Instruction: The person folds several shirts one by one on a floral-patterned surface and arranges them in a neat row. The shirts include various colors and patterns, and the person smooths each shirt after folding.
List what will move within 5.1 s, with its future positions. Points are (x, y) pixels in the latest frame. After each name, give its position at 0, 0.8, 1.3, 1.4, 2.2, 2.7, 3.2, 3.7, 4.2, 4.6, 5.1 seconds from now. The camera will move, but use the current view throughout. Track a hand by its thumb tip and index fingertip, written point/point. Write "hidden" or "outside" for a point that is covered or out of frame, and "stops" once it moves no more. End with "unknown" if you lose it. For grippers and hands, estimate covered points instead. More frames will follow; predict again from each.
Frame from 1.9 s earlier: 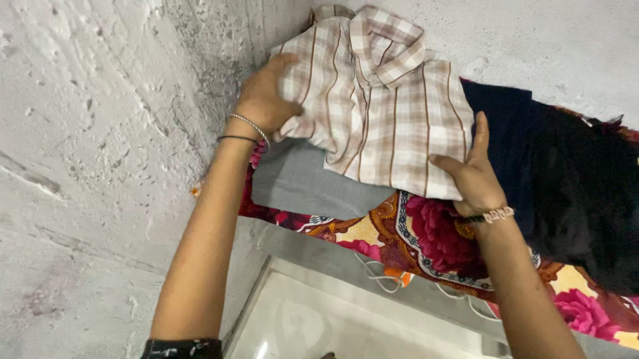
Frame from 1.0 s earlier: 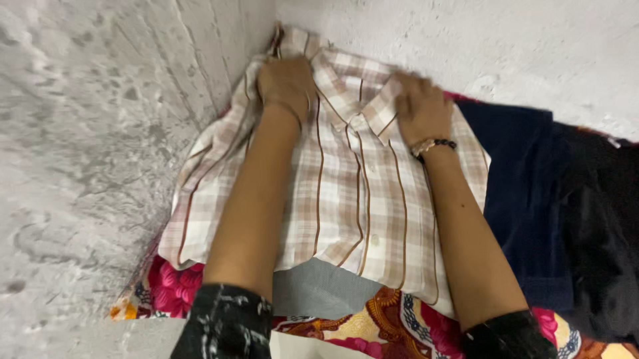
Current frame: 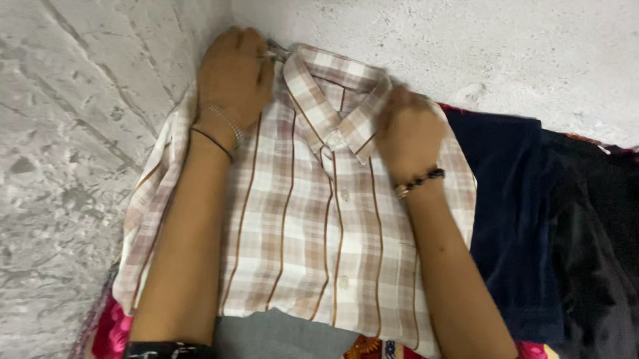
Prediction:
beige and white plaid shirt: (310, 204) (254, 233) outside stops
left hand: (264, 67)/(257, 54) (148, 330)/(122, 264) outside outside unknown
right hand: (390, 105)/(396, 101) (317, 187)/(329, 150) outside outside unknown

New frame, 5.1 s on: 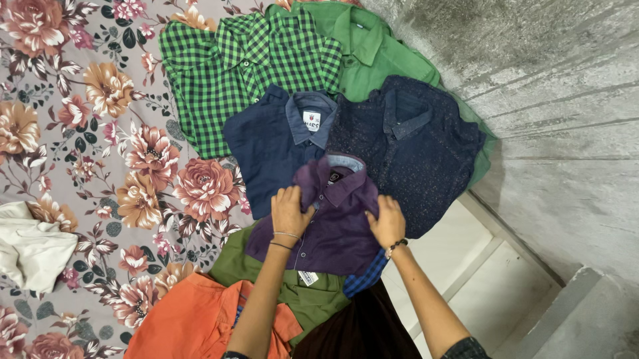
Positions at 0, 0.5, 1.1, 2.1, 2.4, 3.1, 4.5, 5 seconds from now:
purple shirt: (327, 221) (328, 231) (333, 230) (388, 258) (455, 299) outside outside outside
left hand: (311, 208)/(300, 195) (322, 234)/(327, 224) (312, 232)/(319, 210) (369, 242)/(356, 209) (427, 269)/(424, 235) outside outside outside
right hand: (368, 214)/(377, 201) (367, 234)/(371, 207) (361, 240)/(373, 212) (402, 264)/(407, 236) (469, 310)/(471, 278) outside outside outside

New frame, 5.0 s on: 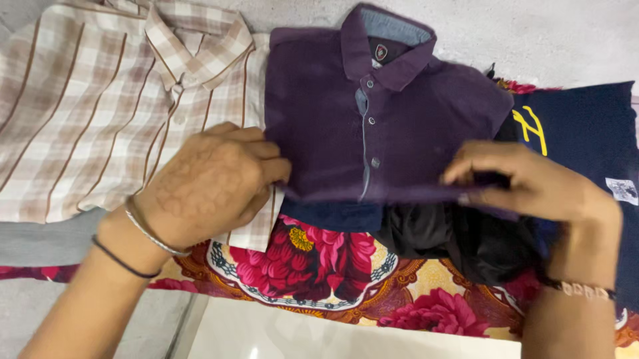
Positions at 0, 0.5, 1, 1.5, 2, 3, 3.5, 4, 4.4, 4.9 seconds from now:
purple shirt: (379, 125) (376, 134) (374, 141) (319, 286) outside stops
left hand: (263, 194)/(264, 184) (328, 66)/(325, 52) (317, 76)/(313, 59) (269, 331)/(252, 273) outside unknown
right hand: (467, 212)/(435, 181) (435, 83)/(446, 83) (409, 99)/(418, 68) (365, 247)/(354, 195) outside unknown

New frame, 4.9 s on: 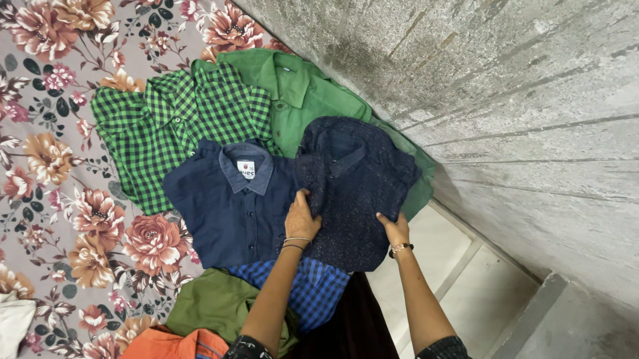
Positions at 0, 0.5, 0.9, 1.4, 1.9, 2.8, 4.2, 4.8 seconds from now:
navy speckled shirt: (351, 194) (341, 199) (344, 244) (400, 332) outside outside outside outside
left hand: (319, 217)/(307, 191) (320, 212)/(303, 178) (328, 251)/(319, 215) (378, 332)/(391, 288) outside outside outside outside
right hand: (378, 214)/(387, 209) (354, 222)/(367, 195) (362, 263)/(360, 238) outside/(418, 338) outside outside outside outside

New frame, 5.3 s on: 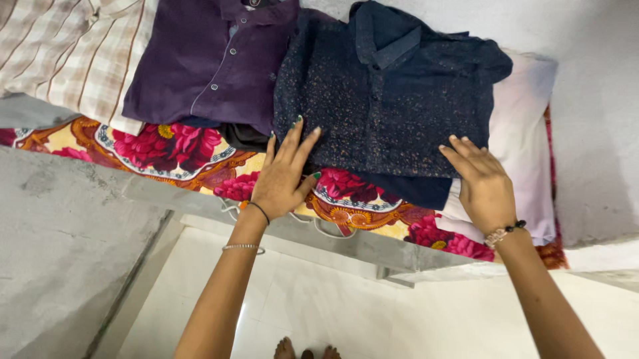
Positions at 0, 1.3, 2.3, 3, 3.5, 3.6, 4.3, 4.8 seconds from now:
left hand: (317, 177)/(315, 129) outside/(230, 357) outside outside outside outside outside outside
right hand: (468, 172)/(444, 148) outside outside outside outside outside outside outside

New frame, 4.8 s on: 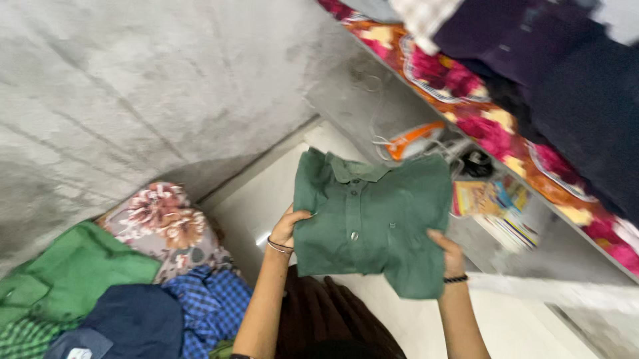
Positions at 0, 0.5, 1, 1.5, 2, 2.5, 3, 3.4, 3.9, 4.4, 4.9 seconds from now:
dark sage green shirt: (371, 221) (481, 215) outside outside outside outside outside outside outside outside outside
left hand: (309, 216)/(317, 198) (433, 195)/(442, 175) outside outside outside outside outside outside outside outside outside
right hand: (432, 233)/(413, 220) (526, 238)/(521, 220) outside outside outside outside outside outside outside outside outside

